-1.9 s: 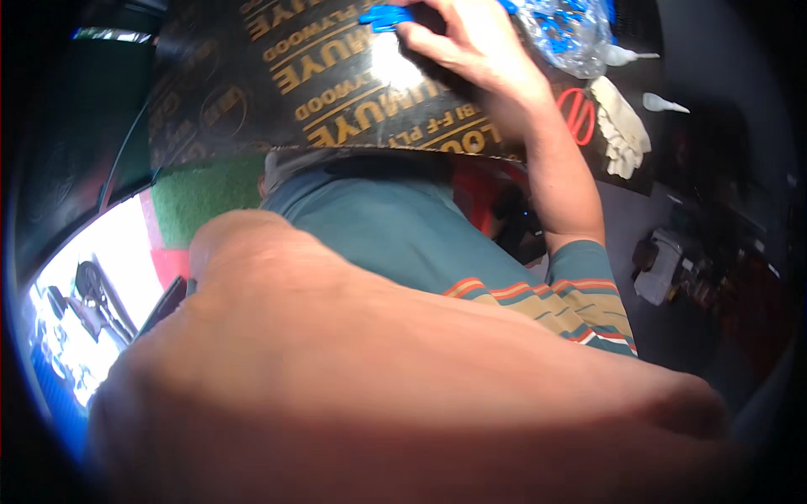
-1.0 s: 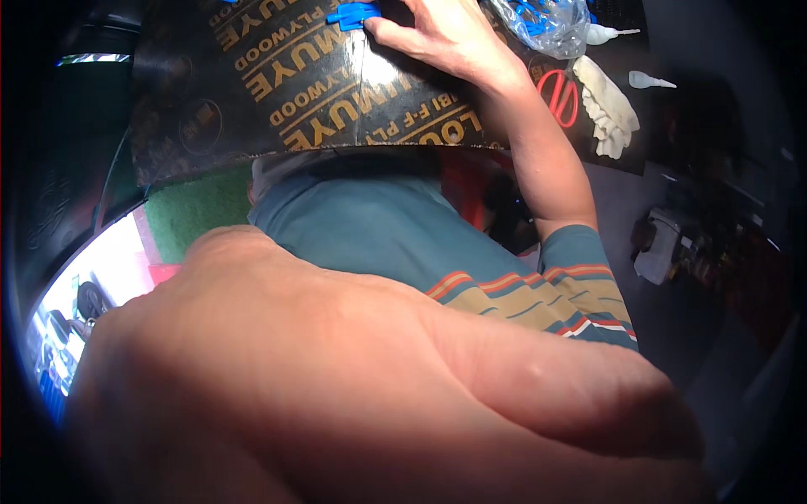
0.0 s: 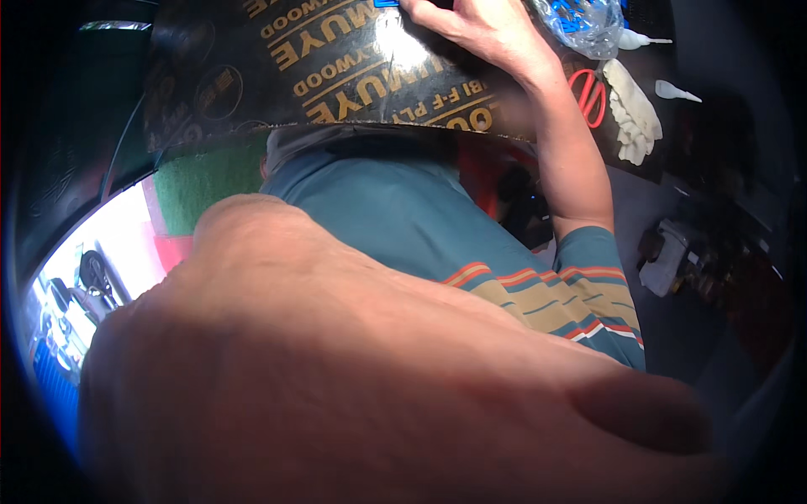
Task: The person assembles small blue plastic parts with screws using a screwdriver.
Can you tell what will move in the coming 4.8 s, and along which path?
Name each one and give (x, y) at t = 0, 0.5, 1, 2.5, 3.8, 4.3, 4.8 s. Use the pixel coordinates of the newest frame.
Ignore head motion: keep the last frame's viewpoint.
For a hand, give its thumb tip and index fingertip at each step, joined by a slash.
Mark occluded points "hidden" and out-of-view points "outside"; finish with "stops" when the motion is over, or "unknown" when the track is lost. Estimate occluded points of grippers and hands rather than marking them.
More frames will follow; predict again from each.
blue plastic hinged part: (387, 3) hidden hidden outside outside outside outside
left hand: outside/(507, 501) outside outside/(491, 503) (389, 11)/outside (360, 7)/outside outside outside

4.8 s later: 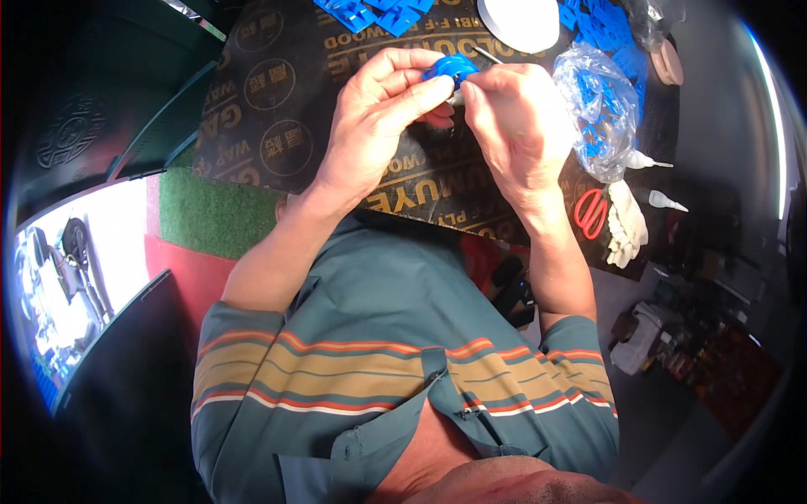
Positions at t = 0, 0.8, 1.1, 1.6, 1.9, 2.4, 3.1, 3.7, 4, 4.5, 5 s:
blue plastic hinged part: (451, 69) (451, 55) (450, 55) (462, 70) (462, 76) (463, 85) (455, 86) (443, 90) (449, 90) (439, 106) (435, 121)
small metal screw: hidden hidden hidden (472, 76) (474, 86) hidden hidden hidden hidden (448, 99) (445, 111)
left hand: (438, 81)/(443, 65) (439, 71)/(440, 53) (433, 75)/(439, 54) (446, 85)/(453, 63) (455, 91)/(456, 67) (464, 102)/(460, 73) (453, 105)/(453, 71) (447, 109)/(448, 70) (443, 110)/(448, 70) (437, 124)/(437, 80) (427, 142)/(435, 85)
right hand: (466, 88)/(482, 82) (462, 96)/(464, 68) (463, 96)/(461, 66) (484, 92)/(489, 73) (486, 94)/(492, 80) (485, 102)/(488, 79) (483, 104)/(476, 85) (475, 111)/(468, 91) (474, 109)/(464, 82) (468, 109)/(453, 93) (466, 117)/(450, 103)

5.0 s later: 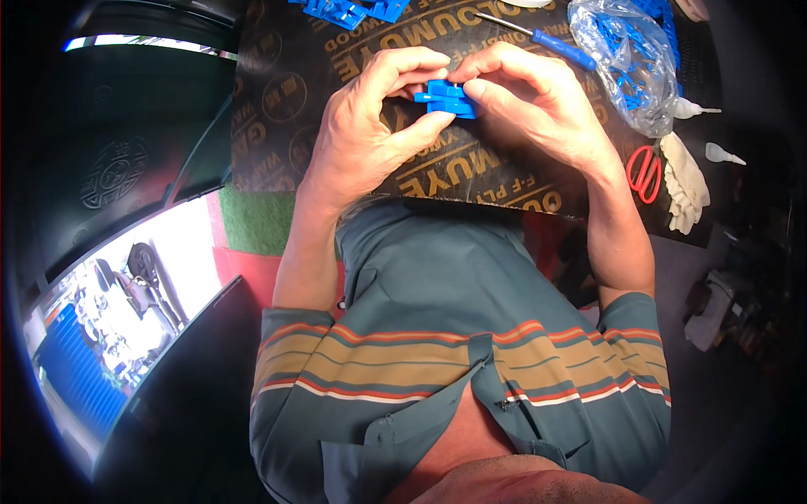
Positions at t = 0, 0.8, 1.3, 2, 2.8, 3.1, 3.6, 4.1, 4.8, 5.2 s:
blue plastic hinged part: (448, 98) (446, 61) (426, 75) (376, 52) (380, 60) (383, 64) (388, 68) (396, 78) (397, 79) (386, 77)
blue-handled screwdriver: (538, 37) (538, 37) (538, 37) (505, 29) (496, 53) (494, 55) (497, 54) (500, 58) (503, 72) (496, 70)
small metal screw: (455, 86) (450, 76) (446, 70) (422, 59) (397, 50) (400, 56) (406, 60) (415, 72) (418, 74) (408, 71)
left hand: (446, 120)/(437, 61) (440, 78)/(443, 32) (397, 81)/(422, 40) (335, 53)/(392, 21) (340, 61)/(397, 29) (342, 65)/(399, 32) (348, 68)/(403, 40) (360, 71)/(406, 55) (363, 73)/(409, 55) (353, 73)/(400, 53)
right hand: (476, 88)/(459, 76) (482, 75)/(468, 48) (511, 55)/(498, 33) (519, 47)/(508, 20) (515, 70)/(500, 36) (514, 70)/(498, 36) (518, 68)/(502, 36) (522, 71)/(503, 39) (526, 81)/(519, 58) (523, 75)/(511, 63)

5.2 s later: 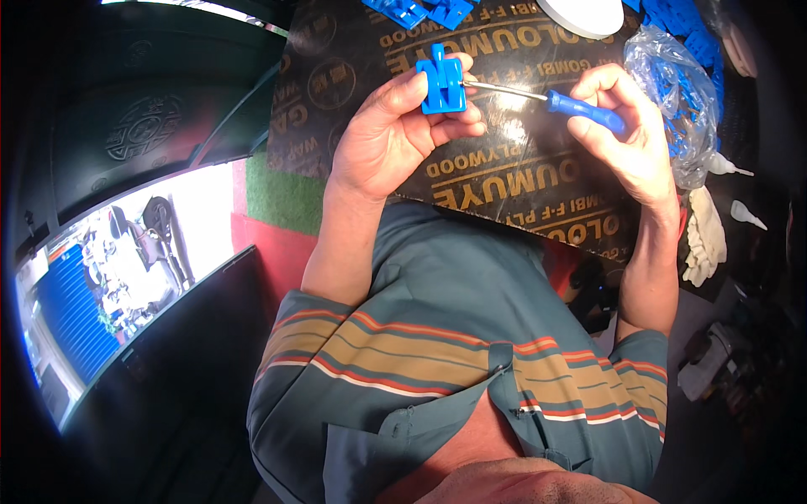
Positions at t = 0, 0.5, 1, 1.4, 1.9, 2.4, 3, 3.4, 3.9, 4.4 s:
blue-handled screwdriver: (551, 100) (552, 95) (536, 91) (537, 91) (543, 96) (546, 100) (549, 104) (544, 98) (538, 96) (536, 93)
small metal screw: (464, 83) (456, 86) (448, 88) (450, 87) (457, 88) (462, 90) (465, 91) (461, 83) (455, 78) hidden

